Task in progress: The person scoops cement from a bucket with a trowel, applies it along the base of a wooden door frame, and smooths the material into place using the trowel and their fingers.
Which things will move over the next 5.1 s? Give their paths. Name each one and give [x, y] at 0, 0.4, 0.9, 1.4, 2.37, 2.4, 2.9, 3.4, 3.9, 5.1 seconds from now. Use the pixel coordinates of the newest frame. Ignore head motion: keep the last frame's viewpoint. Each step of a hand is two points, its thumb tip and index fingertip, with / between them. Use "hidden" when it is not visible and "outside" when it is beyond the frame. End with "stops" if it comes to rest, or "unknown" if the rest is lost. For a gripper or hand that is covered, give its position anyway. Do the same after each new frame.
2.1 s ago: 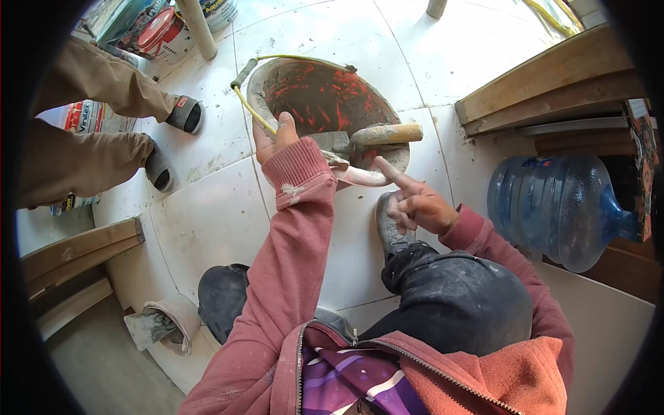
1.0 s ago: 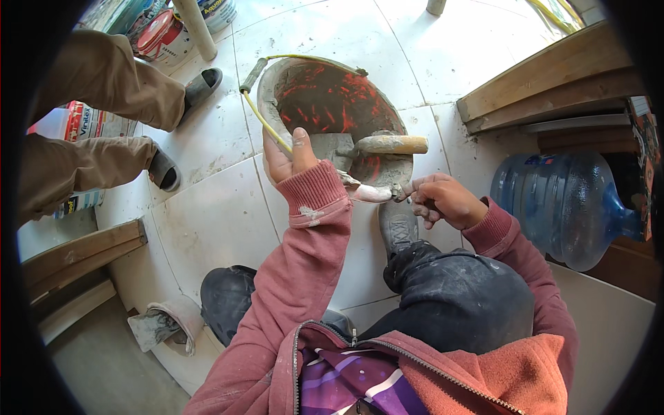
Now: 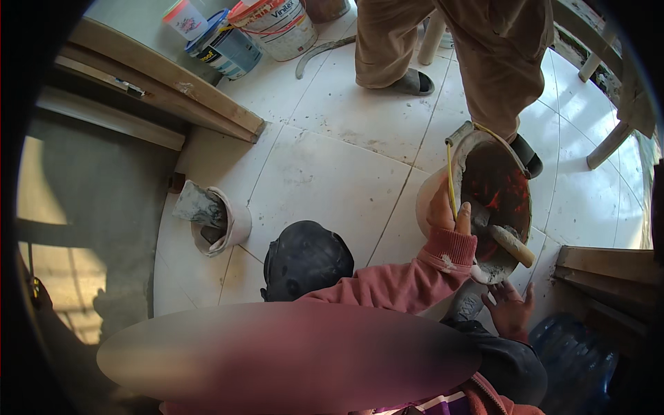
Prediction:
large cement bucket with yellow wire handle: [483, 205] [465, 202] [282, 179] [257, 185] [284, 151] [283, 149] [262, 151] [262, 151] [265, 147] [230, 163]
wooden-handled trowel: [500, 234] [477, 232] [313, 203] [290, 201] [284, 180] [284, 179] [263, 178] [263, 178] [256, 148] [311, 164]
small pale bucket holding a float and brush: [220, 220] [220, 220] [220, 220] [220, 220] [220, 220] [220, 220] [215, 222] [198, 220] [189, 204] [189, 204]
left hand: [466, 205]/[454, 177] [419, 181]/[422, 179] [269, 172]/[268, 164] [255, 169]/[261, 168] [248, 204]/[250, 200] [246, 218]/[251, 216] [236, 239]/[244, 237] [209, 238]/[216, 235] [239, 151]/[250, 152] [229, 180]/[227, 178]
right hand: [532, 283]/[501, 275] [553, 293]/[542, 281] [551, 225]/[549, 218] [379, 150]/[379, 128] [327, 118]/[329, 112] [325, 118]/[326, 113] [321, 124]/[318, 96] [275, 168]/[270, 156] [259, 136]/[266, 149] [336, 165]/[332, 151]

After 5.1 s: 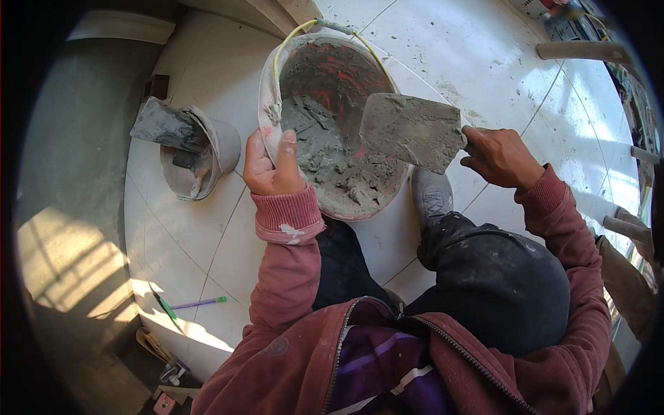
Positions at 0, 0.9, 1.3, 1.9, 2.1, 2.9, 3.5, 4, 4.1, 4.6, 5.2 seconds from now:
large cement bucket with yellow wire handle: [334, 127] [335, 121] [337, 121] [300, 138] [277, 168] [264, 180] stops
wooden-handled trowel: [431, 136] [432, 151] [426, 176] [457, 95] [438, 55] [321, 55] [326, 49] [326, 51] [321, 55] [323, 45] [333, 52]
left hand: [290, 133]/[280, 123] [301, 131]/[280, 111] [297, 127]/[279, 111] [241, 177]/[230, 163] [229, 204]/[219, 193] [219, 228]/[208, 214] [218, 228]/[208, 218] [217, 227]/[209, 217] stops
right hand: [468, 159]/[469, 137] [470, 165]/[476, 153] [469, 168]/[476, 157] [484, 141]/[480, 126] [464, 96]/[461, 97] [318, 74]/[331, 71] [322, 66]/[342, 64] [321, 72]/[338, 70] [316, 73]/[334, 73] [322, 64]/[341, 62] [332, 70]/[343, 68]

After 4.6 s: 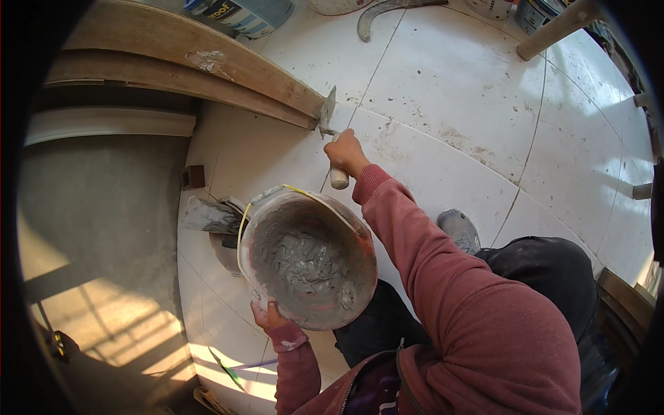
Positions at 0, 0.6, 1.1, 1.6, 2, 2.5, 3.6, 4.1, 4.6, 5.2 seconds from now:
wooden-handled trowel: [328, 129] [339, 130] [334, 139] [330, 146] [322, 152] [329, 140] [333, 132] [327, 139] [323, 139] [260, 217]
left hand: [271, 298]/[262, 290] [270, 296]/[263, 289] [269, 298]/[261, 291] [271, 298]/[263, 290] [270, 297]/[262, 290] [271, 298]/[262, 290] [270, 297]/[262, 290] [271, 295]/[263, 286] [268, 296]/[260, 290] [269, 278]/[266, 271]
right hand: [332, 147]/[349, 138] [343, 147]/[353, 141] [338, 160]/[349, 153] [332, 163]/[343, 161] [325, 167]/[337, 162] [333, 160]/[344, 152] [339, 149]/[349, 141] [331, 155]/[343, 147] [328, 157]/[340, 151] [322, 218]/[303, 200]

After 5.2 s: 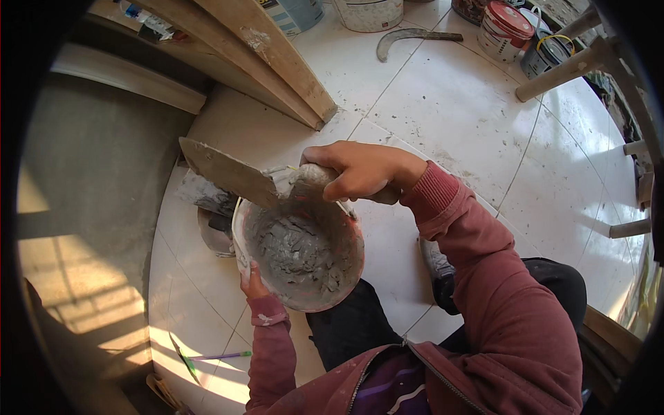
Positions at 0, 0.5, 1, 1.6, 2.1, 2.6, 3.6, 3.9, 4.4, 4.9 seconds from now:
large cement bucket with yellow wire handle: [300, 245] [299, 229] [299, 232] [309, 239] [314, 236] [315, 237] [319, 252] [295, 271] [267, 316] [267, 327]
wooden-handled trowel: [272, 187] [372, 262] [412, 222] [415, 209] [408, 224] [396, 224] [390, 197] [378, 171] [335, 158] [310, 169]
left hand: [254, 261]/[250, 255] [255, 239]/[253, 232] [254, 237]/[251, 233] [280, 250]/[267, 242] [291, 244]/[272, 233] [294, 243]/[278, 235] [304, 290]/[283, 276] [284, 318]/[262, 307] [256, 356]/[241, 357] [264, 366]/[252, 364]
right hand: [330, 196]/[313, 181] [416, 244]/[407, 235] [462, 233]/[452, 222] [454, 241]/[444, 229] [448, 208]/[439, 205] [433, 220]/[429, 214] [430, 217]/[423, 206] [397, 198]/[393, 184] [331, 176]/[338, 165] [306, 190]/[318, 175]

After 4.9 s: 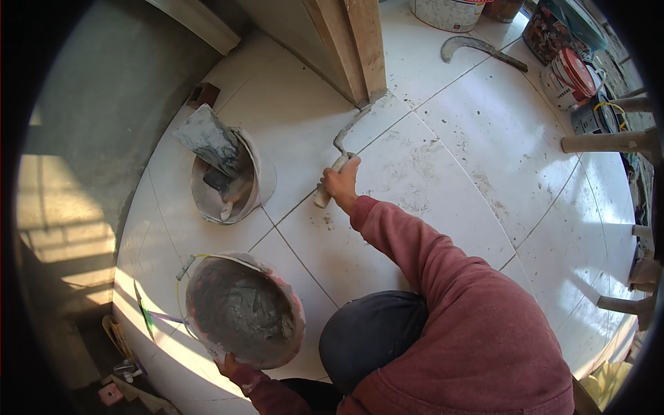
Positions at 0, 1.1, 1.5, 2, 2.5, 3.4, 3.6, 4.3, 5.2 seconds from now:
wooden-handled trowel: [339, 147] [332, 152] [269, 298] [275, 311] hidden hidden [273, 317] [276, 304] [277, 304]
right hand: [329, 170]/[346, 157] [323, 181]/[339, 159] [299, 296]/[277, 281] [328, 164]/[348, 143] [349, 129]/[360, 117] [349, 116]/[356, 107] [348, 115]/[362, 102] [350, 118]/[358, 118] [350, 125]/[355, 116]

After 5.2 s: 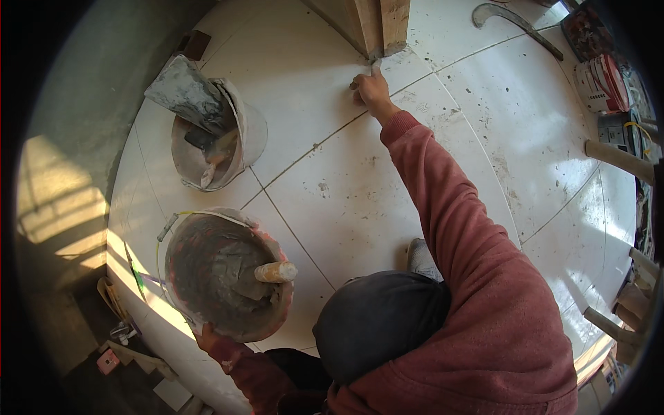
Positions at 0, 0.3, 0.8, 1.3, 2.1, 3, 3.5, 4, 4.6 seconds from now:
right hand: [358, 79]/[365, 70] [354, 83]/[364, 69] [350, 85]/[359, 78] [354, 88]/[364, 80] [354, 84]/[363, 77] [353, 78]/[365, 68] [364, 75]/[387, 66] [358, 76]/[372, 65] [363, 80]/[374, 65]

